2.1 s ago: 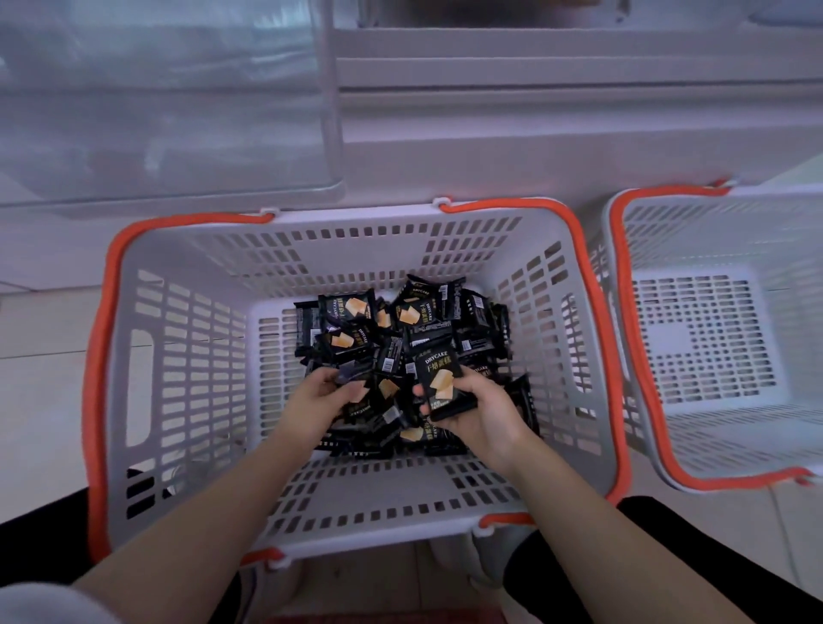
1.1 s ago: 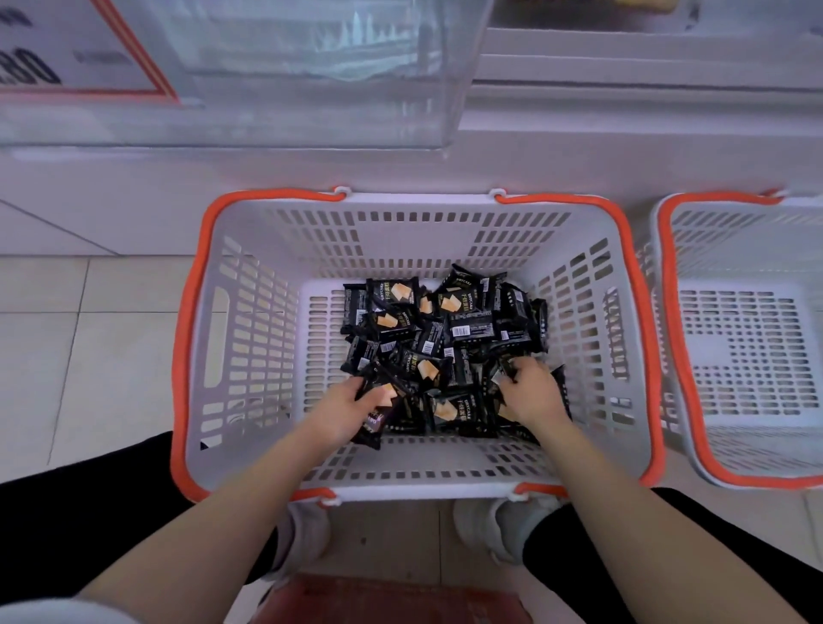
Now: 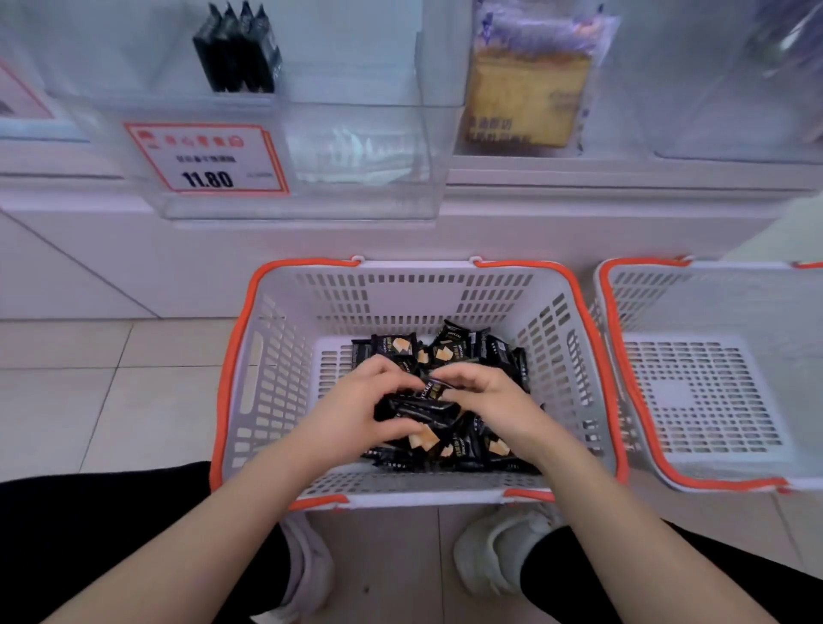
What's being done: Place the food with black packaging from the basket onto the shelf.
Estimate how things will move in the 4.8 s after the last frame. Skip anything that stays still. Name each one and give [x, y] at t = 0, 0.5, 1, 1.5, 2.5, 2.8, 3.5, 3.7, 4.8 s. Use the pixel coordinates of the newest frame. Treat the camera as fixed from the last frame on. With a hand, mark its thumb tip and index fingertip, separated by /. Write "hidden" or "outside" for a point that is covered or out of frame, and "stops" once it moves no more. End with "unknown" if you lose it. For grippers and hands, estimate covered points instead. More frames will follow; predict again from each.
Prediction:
first bunch of black snack packets: [418, 414] [384, 331] [223, 115] [315, 37] [293, 44] [290, 50] [264, 23] [264, 23] hidden
left hand: [425, 426]/[430, 383] [383, 331]/[385, 320] [217, 109]/outside outside [284, 60]/[271, 19] [271, 76]/[268, 49] [364, 98]/[373, 109] [410, 305]/[405, 304] [420, 410]/[430, 390]
right hand: [439, 392]/[423, 377] [399, 328]/[393, 300] [223, 140]/[200, 26] [307, 39]/[331, 17] [294, 69]/[309, 42] [311, 69]/[311, 39] [396, 154]/[417, 157] [442, 300]/[453, 301] [450, 452]/[453, 439]

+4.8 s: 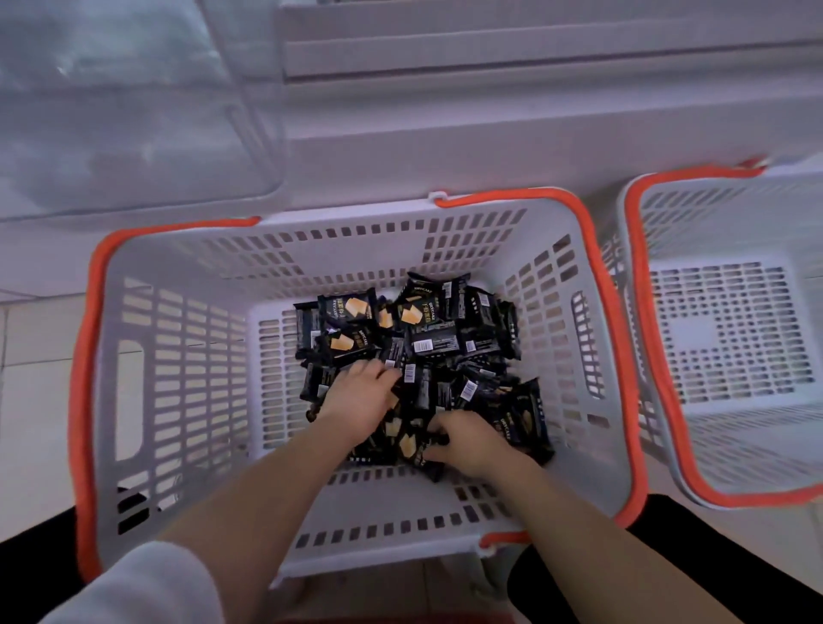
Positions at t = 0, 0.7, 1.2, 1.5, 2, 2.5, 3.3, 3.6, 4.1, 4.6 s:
second bunch of black snack packets: [414, 444] [392, 432] [386, 447] [390, 437] [436, 414] [436, 408] [448, 440] [440, 461] [447, 418] [448, 420]
left hand: [384, 394]/[397, 364] [381, 402]/[389, 405] [390, 457]/[383, 434] [367, 419]/[384, 425] [339, 420]/[340, 402] [346, 443]/[341, 418] [407, 433]/[422, 418] [403, 448]/[423, 434] [323, 446]/[321, 428] [337, 448]/[344, 421]
right hand: [422, 447]/[428, 422] [401, 416]/[392, 396] [381, 433]/[410, 376] [390, 439]/[385, 409] [421, 416]/[433, 392] [426, 415]/[430, 389] [445, 418]/[423, 416] [422, 415]/[399, 431] [431, 396]/[428, 401] [438, 396]/[445, 391]

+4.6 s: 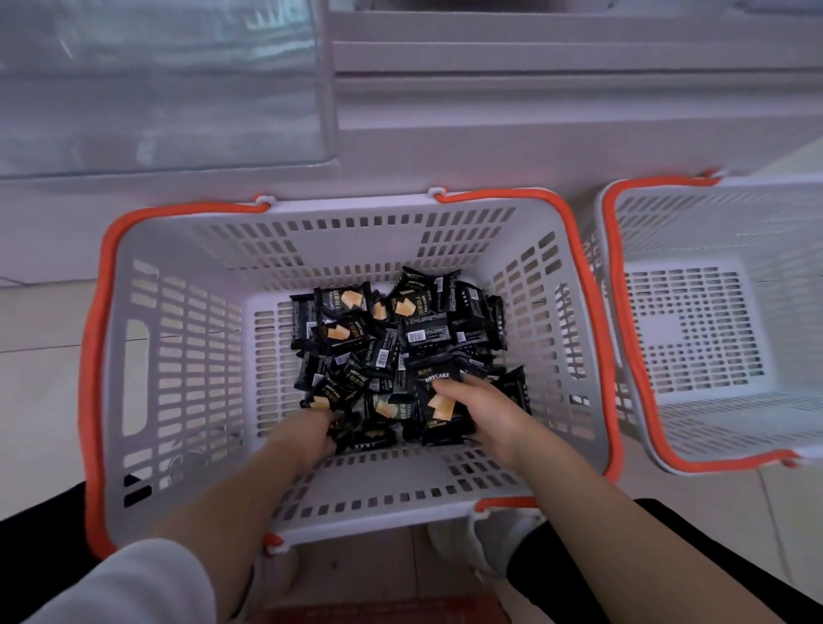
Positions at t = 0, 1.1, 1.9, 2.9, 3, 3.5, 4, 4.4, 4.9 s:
second bunch of black snack packets: [441, 403] [279, 534] hidden outside outside outside outside outside outside
right hand: [433, 379]/[438, 377] [273, 506]/[194, 405] unknown

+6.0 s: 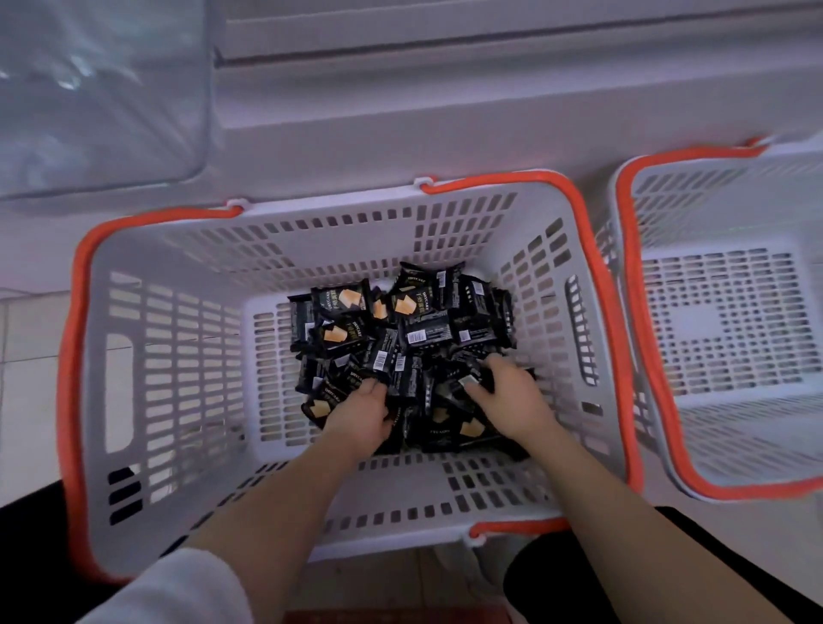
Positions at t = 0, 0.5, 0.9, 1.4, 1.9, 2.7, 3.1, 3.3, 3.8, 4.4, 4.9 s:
third bunch of black snack packets: hidden [390, 406] [376, 386] [352, 408] [349, 407] [281, 460] outside hidden hidden hidden hidden
left hand: [389, 417]/[385, 390] [408, 408]/[394, 399] [344, 358]/[390, 352] [361, 410]/[335, 387] [358, 407]/[334, 386] [273, 413]/[302, 420] outside/[177, 494] unknown
right hand: [464, 374]/[478, 365] [475, 359]/[484, 354] [413, 409]/[401, 380] [455, 419]/[454, 400] [470, 443]/[481, 415] [363, 491]/[339, 433] outside/[297, 444] unknown

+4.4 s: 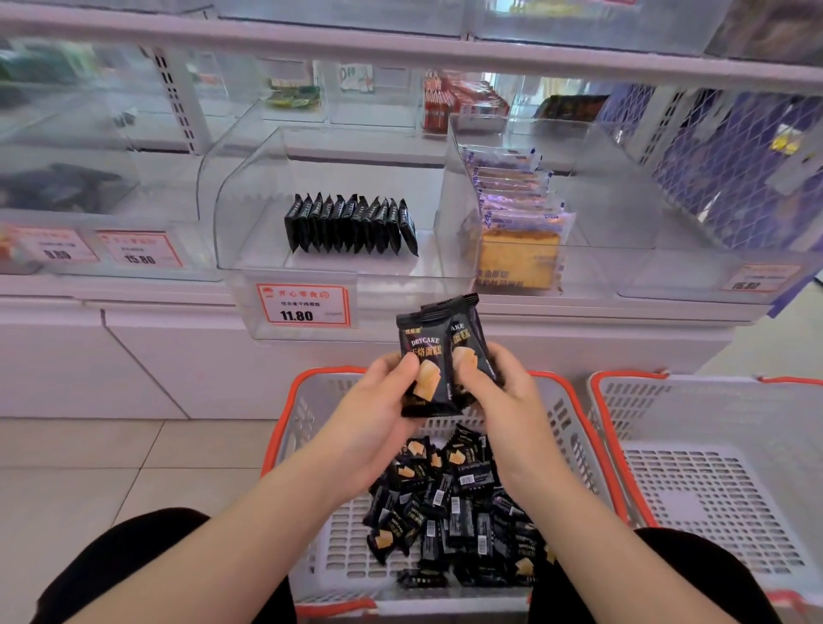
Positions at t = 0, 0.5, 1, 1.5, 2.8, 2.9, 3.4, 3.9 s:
third bunch of black snack packets: [444, 356] [452, 255] [460, 161] [407, 187] [403, 218] [402, 218] [401, 198] [418, 212]
left hand: [419, 357]/[433, 370] [442, 259]/[454, 227] [414, 222]/[416, 223] [389, 239]/[408, 233] [395, 220]/[384, 208] [392, 224]/[386, 209] [373, 218]/[375, 208] [432, 362]/[431, 361]
right hand: [451, 352]/[444, 343] [423, 295]/[429, 233] [448, 159]/[469, 143] [425, 187]/[437, 167] [418, 214]/[415, 208] [423, 209]/[419, 203] [399, 213]/[412, 209] [446, 377]/[446, 384]

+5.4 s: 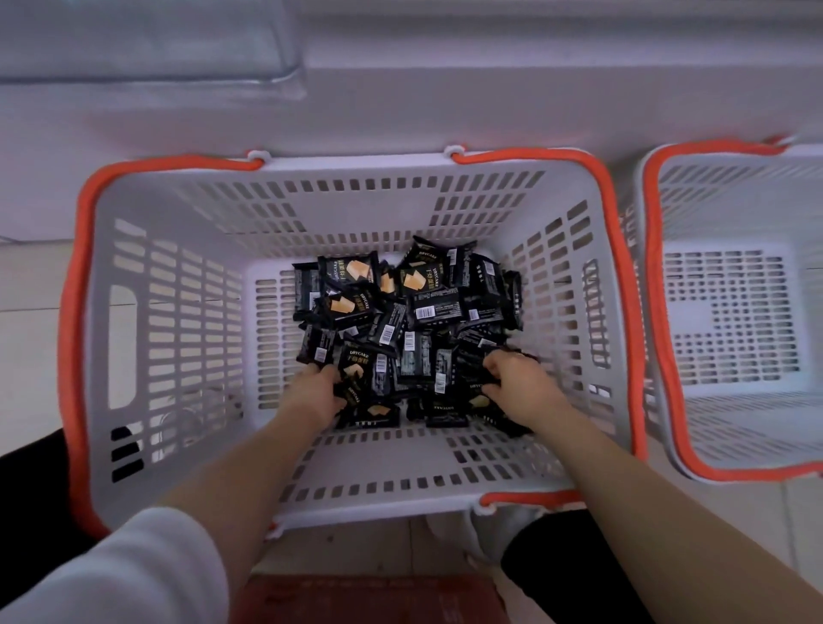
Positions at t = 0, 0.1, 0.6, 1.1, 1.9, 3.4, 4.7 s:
fourth bunch of black snack packets: [354, 365] [354, 369] [364, 373] [405, 408] [378, 371] [164, 324] outside
left hand: [342, 398]/[332, 376] [344, 399]/[333, 381] [366, 364]/[359, 353] [403, 400]/[398, 369] [366, 356]/[372, 350] [14, 341]/[10, 315] unknown
right hand: [487, 382]/[483, 362] [488, 390]/[485, 365] [471, 365]/[472, 363] [433, 389]/[431, 386] [497, 414]/[497, 409] [185, 461]/[152, 445] outside

